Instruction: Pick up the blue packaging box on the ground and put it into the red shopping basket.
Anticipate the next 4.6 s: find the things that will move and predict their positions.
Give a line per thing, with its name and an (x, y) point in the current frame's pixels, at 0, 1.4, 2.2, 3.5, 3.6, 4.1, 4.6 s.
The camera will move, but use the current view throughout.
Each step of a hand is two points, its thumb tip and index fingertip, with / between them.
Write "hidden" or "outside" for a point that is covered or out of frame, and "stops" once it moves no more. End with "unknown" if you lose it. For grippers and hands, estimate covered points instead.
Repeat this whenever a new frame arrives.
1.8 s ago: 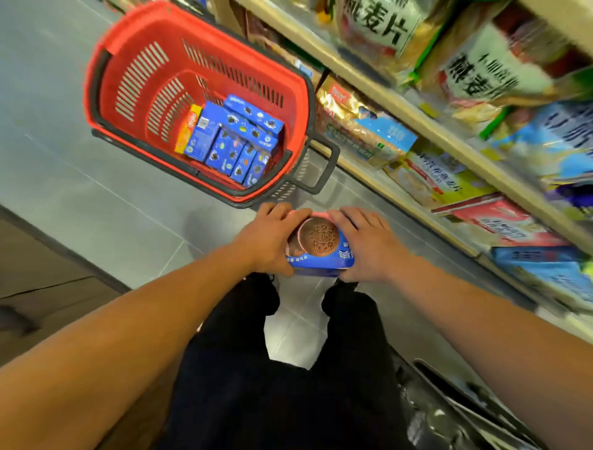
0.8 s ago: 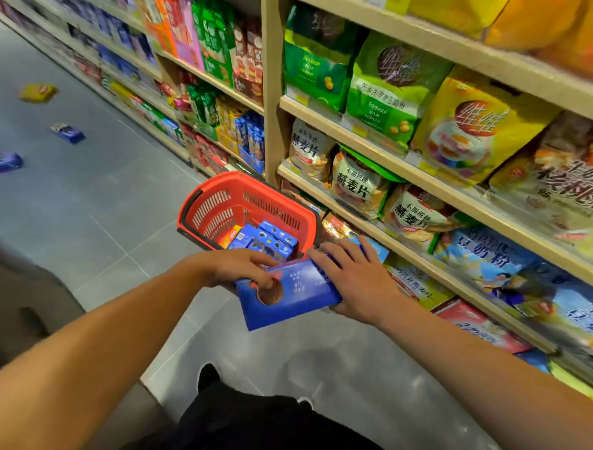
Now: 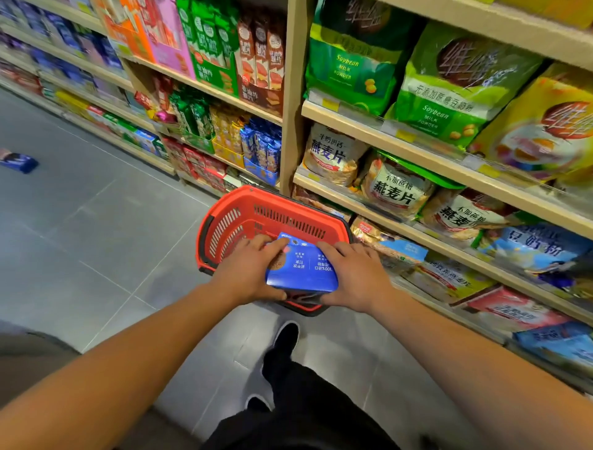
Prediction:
blue and pink chocolate cookie box: (301, 266) (285, 264) stops
left hand: (285, 297)/(286, 237) (271, 272)/(280, 251) (271, 248)/(270, 240) outside outside outside outside
right hand: (318, 298)/(319, 239) (293, 280)/(298, 258) (286, 265)/(293, 244) outside outside outside outside

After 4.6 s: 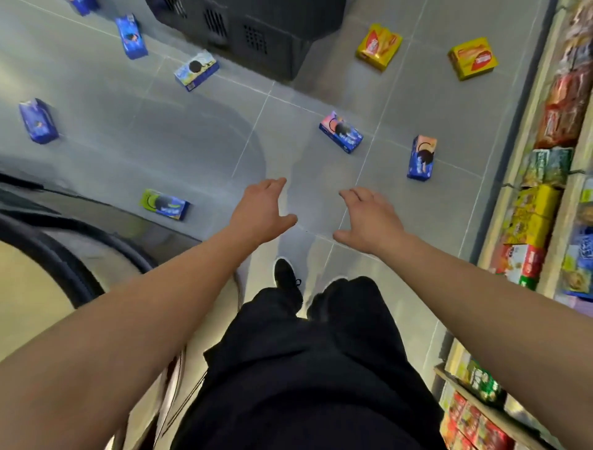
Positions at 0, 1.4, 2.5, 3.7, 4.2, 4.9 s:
blue and purple Oreo box: (341, 132) (346, 132) (402, 107) (489, 392) outside outside
left hand: (294, 214)/(279, 177) (340, 137)/(350, 118) (392, 106)/(414, 88) (481, 380)/(500, 417) outside outside
right hand: (334, 231)/(342, 188) (348, 145)/(362, 131) (407, 123)/(429, 104) (415, 416)/outside outside outside

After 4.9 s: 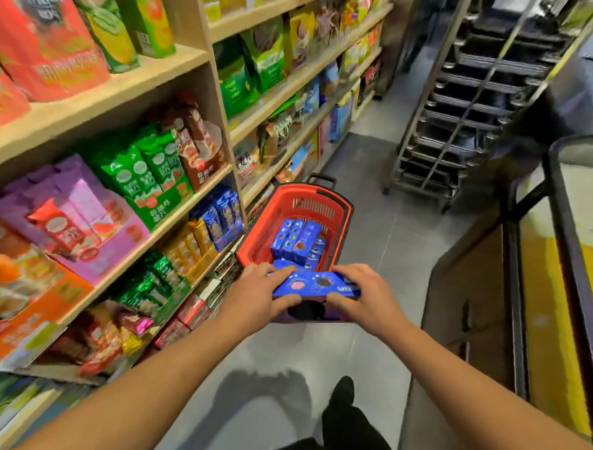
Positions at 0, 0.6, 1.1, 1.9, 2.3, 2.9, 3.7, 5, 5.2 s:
blue and purple Oreo box: (313, 291) (325, 227) (319, 198) (317, 237) (319, 239) (319, 205) hidden hidden hidden
left hand: (301, 294)/(291, 263) (321, 226)/(304, 225) (317, 201)/(300, 206) (321, 245)/(309, 243) (318, 245)/(310, 244) (313, 216)/(302, 221) (350, 227)/(324, 247) outside outside
right hand: (328, 297)/(330, 269) (337, 222)/(329, 215) (326, 189)/(316, 189) (324, 232)/(314, 228) (325, 233)/(316, 229) (322, 204)/(306, 198) (347, 216)/(315, 219) outside outside

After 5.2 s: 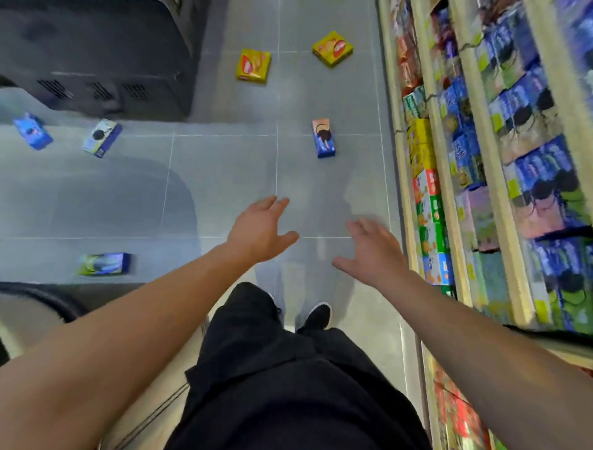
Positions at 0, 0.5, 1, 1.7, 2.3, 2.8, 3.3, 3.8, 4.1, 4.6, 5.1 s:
blue and peach Oreo box: (323, 137) (323, 137) (323, 137) (323, 137) (323, 138) (328, 125) (370, 38) outside (353, 7) (330, 118) (397, 347)
left hand: (296, 231)/(284, 194) (286, 108)/(281, 84) (325, 57)/(325, 41) (319, 104)/(331, 98) (315, 135)/(332, 131) (317, 122)/(337, 118) (350, 31)/(389, 32) outside outside/(386, 25) (343, 45)/(398, 93) (458, 339)/(491, 374)
right hand: (332, 258)/(349, 221) (320, 120)/(338, 99) (341, 77)/(358, 73) (327, 111)/(341, 119) (315, 147)/(336, 143) (319, 134)/(341, 130) (349, 45)/(391, 48) (340, 4)/outside (312, 18)/(354, 11) (293, 142)/(323, 178) (365, 366)/(388, 437)

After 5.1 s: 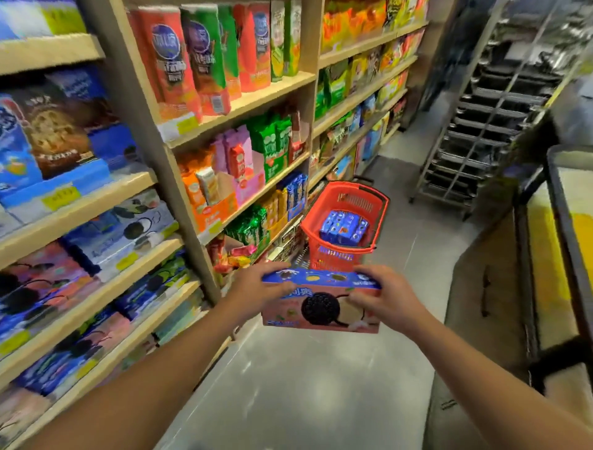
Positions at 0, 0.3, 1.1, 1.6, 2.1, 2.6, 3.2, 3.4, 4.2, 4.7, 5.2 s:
blue and peach Oreo box: (321, 300) (351, 259) (366, 193) (351, 205) (339, 238) (340, 240) (343, 223) (343, 223) (343, 223) hidden hidden
left hand: (293, 283)/(290, 264) (329, 247)/(331, 235) (356, 185)/(348, 186) (339, 202)/(340, 197) (328, 238)/(330, 231) (332, 240)/(331, 233) (356, 195)/(356, 193) (369, 189)/(370, 187) (421, 257)/(449, 257) (447, 381)/(494, 395) outside
right hand: (346, 301)/(351, 271) (372, 259)/(376, 244) (379, 198)/(379, 191) (363, 210)/(366, 206) (350, 242)/(352, 237) (349, 246)/(351, 239) (364, 202)/(374, 198) (373, 201)/(387, 197) (405, 284)/(446, 306) (394, 414)/outside outside

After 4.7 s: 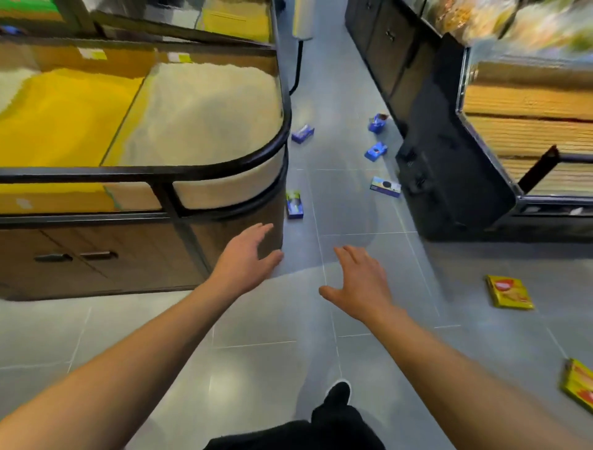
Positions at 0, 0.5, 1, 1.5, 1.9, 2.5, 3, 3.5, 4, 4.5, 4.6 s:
blue and green Oreo box: (294, 204) (294, 204) (294, 204) (294, 204) (294, 204) (294, 204) (301, 203) (331, 181) (346, 127) (363, 105) (363, 108)
left hand: (281, 250)/(270, 221) (362, 187)/(344, 168) (356, 124)/(342, 115) (352, 110)/(338, 105) (337, 135)/(326, 134) (311, 204)/(296, 198) (308, 211)/(294, 202) (329, 189)/(320, 178) (333, 119)/(328, 124) (359, 93)/(342, 92) (362, 97)/(343, 95)
right hand: (318, 283)/(336, 243) (396, 210)/(403, 180) (379, 137)/(381, 116) (370, 115)/(368, 103) (352, 136)/(343, 129) (318, 198)/(313, 191) (315, 203)/(314, 196) (336, 172)/(339, 174) (358, 114)/(359, 119) (374, 89)/(371, 93) (372, 90)/(367, 93)

